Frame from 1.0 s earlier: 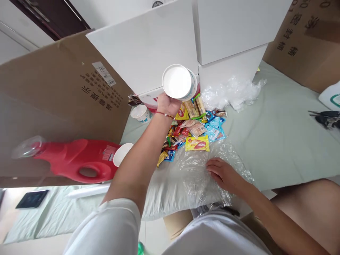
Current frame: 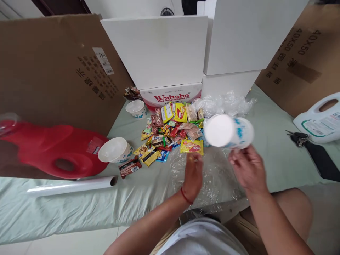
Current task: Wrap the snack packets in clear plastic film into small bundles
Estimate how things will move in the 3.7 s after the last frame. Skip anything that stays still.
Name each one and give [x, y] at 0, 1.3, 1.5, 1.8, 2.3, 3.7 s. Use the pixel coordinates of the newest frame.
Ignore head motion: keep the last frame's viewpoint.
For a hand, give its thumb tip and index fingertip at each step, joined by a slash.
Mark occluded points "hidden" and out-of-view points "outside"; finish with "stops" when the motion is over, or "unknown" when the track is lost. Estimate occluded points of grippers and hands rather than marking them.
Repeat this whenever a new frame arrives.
white paper cup with blue leaf print: [228, 132] [225, 118] stops
white paper cup with blue leaf print: [136, 108] [129, 105] [121, 106] [192, 93] [241, 75] [242, 117]
right hand: [236, 148]/[235, 146] [133, 109]/[129, 113] [135, 115]/[133, 119] [198, 95]/[200, 95] [234, 89]/[240, 83] [244, 119]/[245, 118]

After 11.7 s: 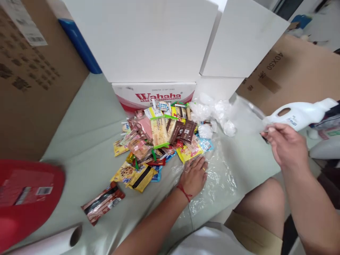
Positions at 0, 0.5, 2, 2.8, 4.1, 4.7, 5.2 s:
clear plastic bowl: [247, 117] [246, 106] [239, 93] stops
yellow wafer packet with red logo: [190, 150] [190, 150] [184, 151] [180, 168] [204, 181] stops
yellow wafer packet with white label: [153, 113] [153, 113] [153, 113] [153, 113] [153, 113] [153, 113] [146, 115]
beige snack packet with green ends: [159, 132] [159, 132] [159, 132] [159, 132] [161, 134] [167, 142] [172, 147]
left hand: [207, 174]/[209, 164] [207, 173]/[209, 164] [191, 199]/[189, 185] [187, 189]/[186, 178] [184, 186]/[184, 173] stops
right hand: [269, 129]/[269, 127] [260, 98]/[262, 94] [189, 160]/[182, 151] [182, 182]/[179, 157] [174, 136]/[165, 130] [181, 148]/[177, 141] [154, 123]/[158, 117]

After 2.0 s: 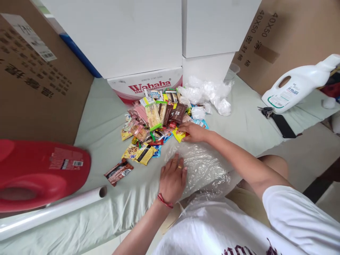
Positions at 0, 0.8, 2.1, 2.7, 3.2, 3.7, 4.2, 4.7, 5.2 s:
yellow wafer packet with red logo: [180, 133] [171, 143] [197, 154] [197, 154] [197, 154] [197, 154] hidden hidden hidden
yellow wafer packet with white label: [147, 102] [147, 102] [147, 102] [147, 102] [140, 104] [181, 129] [193, 157] stops
beige snack packet with green ends: [153, 116] [153, 116] [153, 118] [160, 124] [166, 129] stops
left hand: [185, 168]/[184, 159] [183, 163]/[182, 155] [179, 160]/[180, 151] stops
right hand: [184, 139]/[176, 132] [171, 152]/[169, 134] [163, 117]/[155, 113] [172, 127]/[169, 123] [149, 111]/[152, 105] [183, 123]/[181, 120] [198, 165]/[189, 148] [197, 164]/[189, 148] [199, 166]/[189, 148]

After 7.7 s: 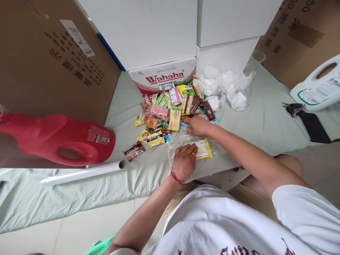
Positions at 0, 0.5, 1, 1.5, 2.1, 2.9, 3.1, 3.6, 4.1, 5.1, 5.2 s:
sheet of clear plastic film: [195, 147] [196, 149] [198, 149] [199, 149] [205, 146] [192, 144] [196, 145] [197, 145] [194, 135] [278, 88] [274, 89]
yellow wafer packet with white label: [200, 149] [197, 153] [197, 147] [198, 148] [199, 147] [192, 144] [196, 145] [197, 145] [194, 135] [278, 88] [274, 89]
left hand: [195, 154]/[200, 148] [194, 155]/[198, 154] [165, 138]/[167, 137] [173, 155]/[170, 156] [199, 161]/[200, 147] [196, 161]/[202, 148] [187, 162]/[190, 149] [199, 165]/[201, 148] [195, 141]/[193, 133] [156, 165]/[154, 163] [157, 167]/[156, 165]
right hand: [188, 131]/[188, 125] [195, 152]/[187, 148] [198, 162]/[186, 159] [199, 171]/[190, 159] [218, 141]/[217, 137] [198, 145]/[198, 148] [191, 158]/[189, 146] [218, 174]/[211, 170] [229, 155]/[221, 151] [285, 88]/[289, 86] unknown

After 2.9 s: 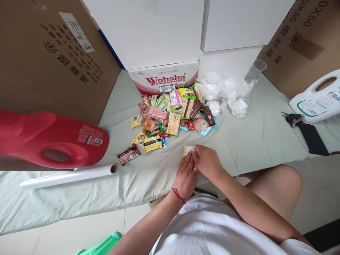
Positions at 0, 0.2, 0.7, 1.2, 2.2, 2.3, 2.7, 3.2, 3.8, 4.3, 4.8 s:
sheet of clear plastic film: [190, 151] [195, 153] [196, 152] [194, 143] [279, 98] [275, 99] [260, 104] stops
yellow wafer packet with white label: [190, 151] [195, 153] [196, 152] [193, 143] [279, 98] [275, 99] [260, 104] stops
crumpled ball of plastic film: [239, 108] [239, 108] [239, 108] [239, 108] [239, 108] [239, 108] [239, 108] [231, 123] [243, 115] [245, 117] [226, 100]
small scrap of plastic film: hidden hidden hidden hidden hidden hidden hidden [238, 126] [216, 143] [198, 141] [202, 144]
left hand: [193, 168]/[201, 155] [184, 170]/[188, 156] [197, 173]/[200, 155] [194, 148]/[192, 139] [151, 171]/[149, 169] [152, 173]/[151, 171] [158, 173]/[159, 172] [181, 165]/[181, 163] [207, 152]/[203, 144] [200, 141]/[197, 144] [201, 144]/[198, 145]
right hand: [197, 152]/[197, 155] [188, 166]/[187, 153] [216, 185]/[209, 180] [229, 165]/[221, 160] [286, 99]/[289, 97] unknown

